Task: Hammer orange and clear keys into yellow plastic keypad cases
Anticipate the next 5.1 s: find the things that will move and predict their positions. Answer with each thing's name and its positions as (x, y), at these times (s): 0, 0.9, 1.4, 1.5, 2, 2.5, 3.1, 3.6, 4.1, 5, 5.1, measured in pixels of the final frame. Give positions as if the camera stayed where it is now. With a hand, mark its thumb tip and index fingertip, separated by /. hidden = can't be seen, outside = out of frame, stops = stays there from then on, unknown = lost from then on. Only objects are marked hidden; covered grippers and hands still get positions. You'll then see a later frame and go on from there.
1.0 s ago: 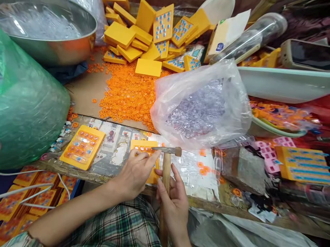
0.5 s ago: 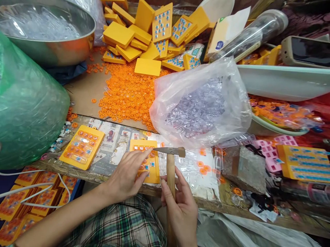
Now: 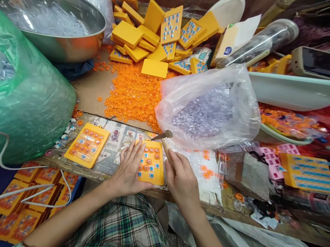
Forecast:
wooden-handled hammer: (169, 154) (167, 156) (167, 157) (167, 156) (167, 157) (167, 162) (178, 188) (170, 195) (165, 198) hidden hidden
left hand: (153, 185)/(144, 143) (154, 185)/(145, 144) (155, 185)/(145, 144) (155, 185)/(145, 144) (156, 189)/(145, 145) (130, 120)/(133, 119) (126, 148)/(132, 145) (134, 178)/(141, 166) (137, 177)/(139, 161) (134, 120)/(138, 121) (134, 120)/(137, 119)
right hand: (169, 161)/(168, 148) (156, 166)/(154, 165) (157, 166)/(153, 166) (157, 166)/(154, 166) (156, 167)/(153, 169) (167, 173)/(169, 158) (186, 212)/(189, 196) (177, 219)/(178, 204) (174, 221)/(170, 205) unknown

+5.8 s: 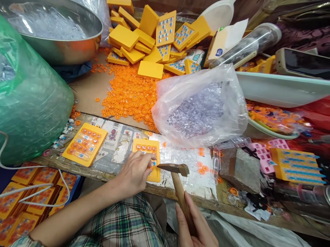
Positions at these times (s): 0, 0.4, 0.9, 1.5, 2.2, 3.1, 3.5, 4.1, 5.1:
wooden-handled hammer: (179, 189) (169, 188) (173, 188) (175, 189) (173, 188) (179, 190) (176, 189) (167, 195) (167, 171)
left hand: (149, 168)/(156, 162) (148, 167)/(154, 152) (148, 167)/(155, 150) (148, 167)/(156, 146) (148, 168)/(150, 145) (124, 148)/(126, 151) (139, 171)/(146, 159) (147, 175)/(154, 159) (138, 123)/(141, 123)
right hand: (179, 209)/(185, 193) (171, 206)/(176, 193) (174, 206)/(179, 193) (176, 207)/(182, 195) (178, 207)/(180, 193) (177, 205)/(183, 191) (177, 207)/(183, 193) (178, 219)/(174, 203) (165, 183)/(168, 169)

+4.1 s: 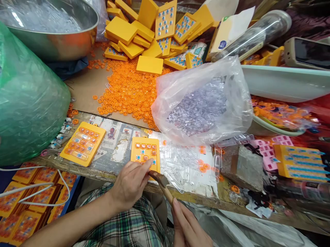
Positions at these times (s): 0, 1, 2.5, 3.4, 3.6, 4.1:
wooden-handled hammer: (168, 194) (168, 170) (172, 173) (164, 178) (163, 177) (155, 176)
left hand: (147, 174)/(154, 158) (138, 121)/(140, 121) unknown
right hand: (179, 218)/(175, 203) (166, 182)/(169, 168) (168, 182)/(173, 169) (164, 193)/(169, 177) (165, 192)/(169, 177) (166, 196)/(162, 180)

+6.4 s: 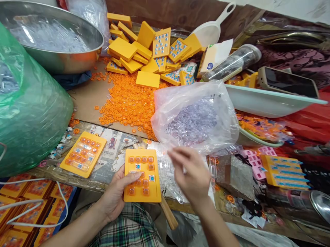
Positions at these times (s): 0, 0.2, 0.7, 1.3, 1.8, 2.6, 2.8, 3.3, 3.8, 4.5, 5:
yellow keypad case: (142, 176) (142, 172) (142, 173) (143, 176) (131, 175) (146, 180) (147, 179) (144, 177) (133, 165) (127, 168) (126, 164)
long clear key: hidden (158, 170) (152, 176) hidden hidden hidden hidden hidden hidden hidden hidden
long clear key: hidden hidden hidden hidden hidden (146, 182) (143, 177) (144, 170) hidden hidden hidden
left hand: (141, 172)/(140, 161) (142, 170)/(137, 156) (148, 178)/(138, 167) (149, 185)/(137, 176) (140, 180)/(128, 169) (153, 189)/(142, 171) (147, 184)/(142, 171) (140, 173)/(137, 167) (129, 164)/(125, 161) (123, 166)/(119, 163) (124, 162)/(118, 147)
right hand: (176, 154)/(167, 148) (161, 188)/(158, 174) (157, 186)/(157, 176) (153, 185)/(160, 169) (179, 175)/(178, 169) (166, 180)/(160, 169) (154, 182)/(150, 172) (152, 170)/(162, 158) (142, 181)/(144, 175) (136, 184)/(138, 187) (138, 182)/(143, 180)

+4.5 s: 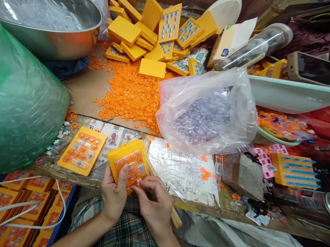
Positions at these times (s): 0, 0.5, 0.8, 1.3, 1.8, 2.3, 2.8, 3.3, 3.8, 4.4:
wooden-handled hammer: (154, 174) (154, 174) (154, 174) (154, 174) (154, 174) (154, 174) (154, 174) (154, 174) (152, 170) (179, 163)
yellow keypad case: (129, 166) (128, 163) (128, 163) (128, 163) (128, 163) (128, 163) (126, 162) (124, 160) (125, 160) (130, 159)
small blue and white key switch: hidden (143, 177) (141, 191) (144, 210) (141, 198) (131, 199) (131, 177) (130, 176) (131, 173) (131, 173)
orange keycap: hidden hidden (143, 195) (150, 213) (168, 182) hidden hidden hidden hidden hidden
left hand: (124, 165)/(121, 161) (126, 161)/(119, 144) (146, 198)/(149, 188) (151, 215)/(151, 216) (145, 200)/(144, 191) (129, 195)/(126, 185) (123, 181)/(110, 156) (124, 179)/(109, 154) (127, 179)/(119, 154) (130, 179)/(134, 170)
right hand: (139, 183)/(141, 187) (141, 182)/(146, 180) (148, 197)/(146, 190) (151, 214)/(145, 201) (170, 184)/(164, 174) (136, 202)/(127, 197) (137, 178)/(131, 175) (137, 177)/(130, 173) (152, 172)/(152, 158) (172, 176)/(180, 163)

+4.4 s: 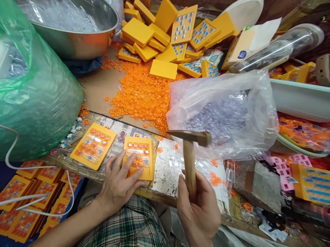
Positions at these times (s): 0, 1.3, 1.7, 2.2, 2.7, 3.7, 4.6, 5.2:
wooden-handled hammer: (189, 166) (160, 177) (152, 171) (208, 185) (206, 183) (305, 177) (194, 178) (194, 178)
small clear keycap: hidden hidden hidden hidden hidden hidden (145, 186) (141, 171)
left hand: (137, 178)/(142, 170) (138, 173)/(142, 170) (140, 170)/(142, 172) (154, 189)/(156, 181) (178, 189)/(182, 187) (174, 176)/(175, 175) (142, 192)/(143, 183) (138, 176)/(139, 169)
right hand: (181, 178)/(191, 166) (156, 193)/(158, 181) (145, 184)/(147, 173) (194, 191)/(205, 186) (193, 188)/(199, 184) (254, 173)/(267, 172) (152, 186)/(147, 182) (145, 167)/(145, 172)

